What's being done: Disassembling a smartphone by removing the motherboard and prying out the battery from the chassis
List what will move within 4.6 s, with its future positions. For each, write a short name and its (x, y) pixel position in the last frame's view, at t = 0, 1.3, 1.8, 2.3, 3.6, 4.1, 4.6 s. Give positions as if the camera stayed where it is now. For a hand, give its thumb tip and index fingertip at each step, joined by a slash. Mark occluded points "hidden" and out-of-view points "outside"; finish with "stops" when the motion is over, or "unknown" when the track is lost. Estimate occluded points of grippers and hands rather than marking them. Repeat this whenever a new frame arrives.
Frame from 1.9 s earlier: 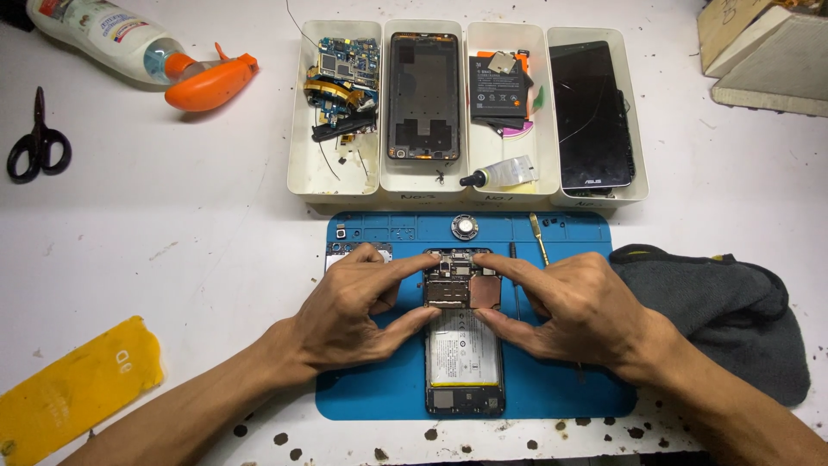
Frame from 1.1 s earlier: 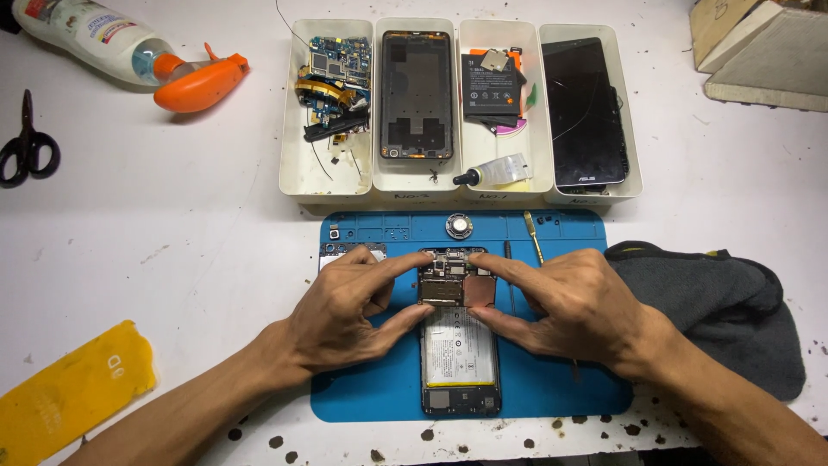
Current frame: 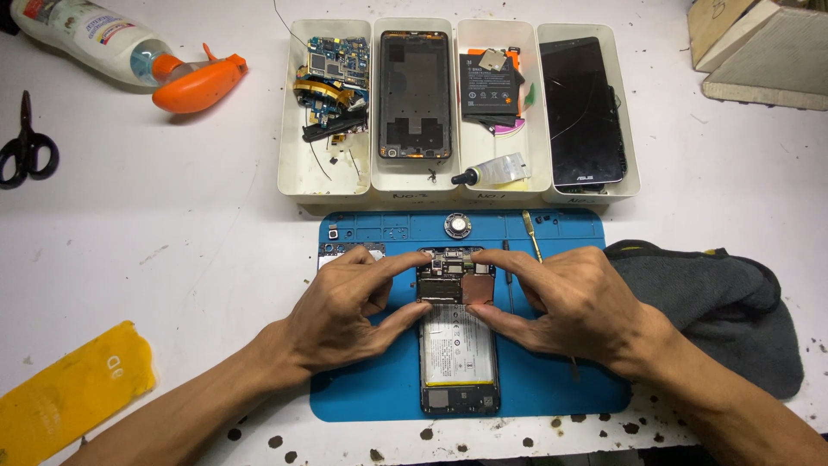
smartphone motherboard: (457, 281) (456, 283) (456, 283) (454, 283) (449, 293) (465, 282) (467, 304)
left hand: (427, 309)/(427, 257) (427, 310)/(427, 256) (428, 310)/(428, 258) (427, 310)/(427, 258) (429, 328)/(431, 270) (429, 326)/(423, 252) (437, 328)/(430, 261)
right hand: (476, 306)/(476, 262) (477, 307)/(476, 261) (477, 306)/(474, 260) (476, 306)/(475, 260) (462, 314)/(453, 267) (471, 312)/(468, 243) (460, 332)/(465, 271)

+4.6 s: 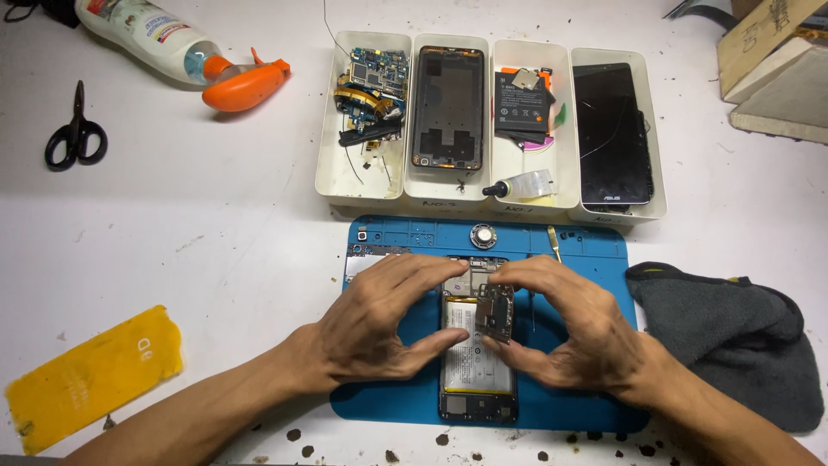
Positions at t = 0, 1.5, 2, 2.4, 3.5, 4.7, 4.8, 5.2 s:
smartphone motherboard: (495, 312) (484, 297) (479, 297) (478, 297) (480, 299) (483, 291) stops
left hand: (465, 334)/(464, 267) (451, 325)/(456, 261) (453, 318)/(463, 262) (454, 316)/(464, 263) (452, 314)/(467, 266) (442, 290)/(456, 264) stops
right hand: (486, 339)/(497, 279) (490, 325)/(507, 272) (496, 329)/(504, 269) (498, 325)/(501, 287) (508, 303)/(495, 275) (516, 291)/(505, 266) (514, 293)/(504, 267) (583, 326)/(599, 318)

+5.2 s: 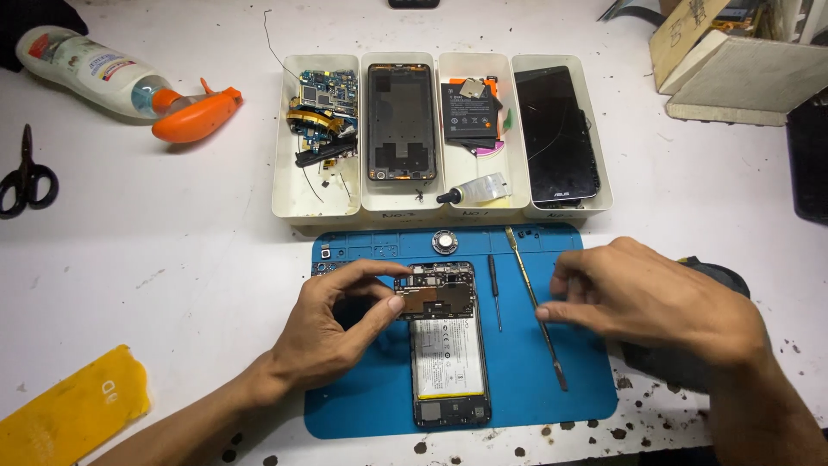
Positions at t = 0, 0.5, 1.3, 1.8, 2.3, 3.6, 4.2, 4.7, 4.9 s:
metal pry tool (spudger): (537, 309) (541, 310) (523, 267) (486, 285) (479, 286) (543, 304) (528, 316) stops
right hand: (542, 320)/(557, 310) (545, 327)/(589, 333) (523, 275)/(506, 284) (460, 343)/(462, 268) (459, 335)/(461, 270) (529, 312)/(540, 318) (516, 297)/(558, 320) (516, 301)/(563, 319) (495, 317)/(498, 261)

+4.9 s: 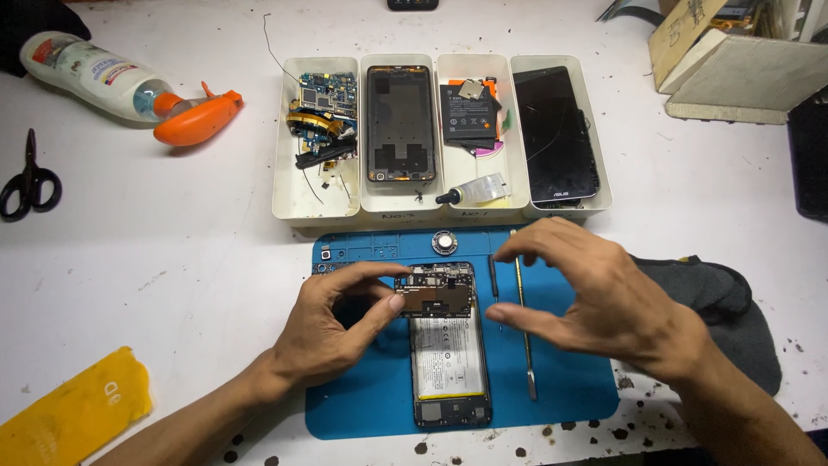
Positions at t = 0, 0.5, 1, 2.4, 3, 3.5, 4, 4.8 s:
left hand: (399, 303)/(411, 267) (400, 305)/(410, 271) (400, 314)/(410, 277) (399, 309)/(409, 276) (399, 311)/(409, 278) (398, 310)/(407, 275) (397, 310)/(403, 272) (396, 311)/(394, 284)
right hand: (493, 316)/(495, 260) (458, 318)/(458, 280) (457, 317)/(456, 292) (458, 332)/(465, 291) (458, 332)/(461, 275) (457, 333)/(466, 264) (460, 329)/(465, 275) (456, 330)/(456, 277)

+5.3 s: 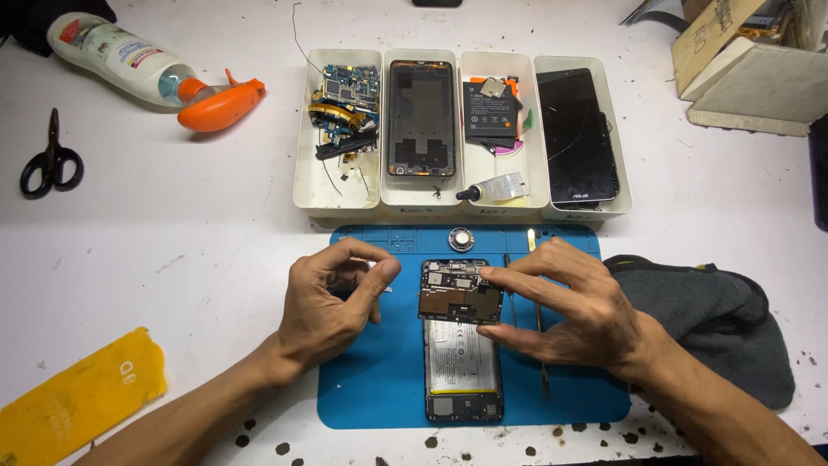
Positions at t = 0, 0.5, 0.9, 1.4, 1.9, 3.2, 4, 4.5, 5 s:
left hand: (396, 270)/(394, 271) (407, 331)/(402, 239) (431, 338)/(423, 277) (422, 334)/(420, 283) (422, 331)/(417, 283) (422, 329)/(417, 279) (414, 322)/(422, 274) stops

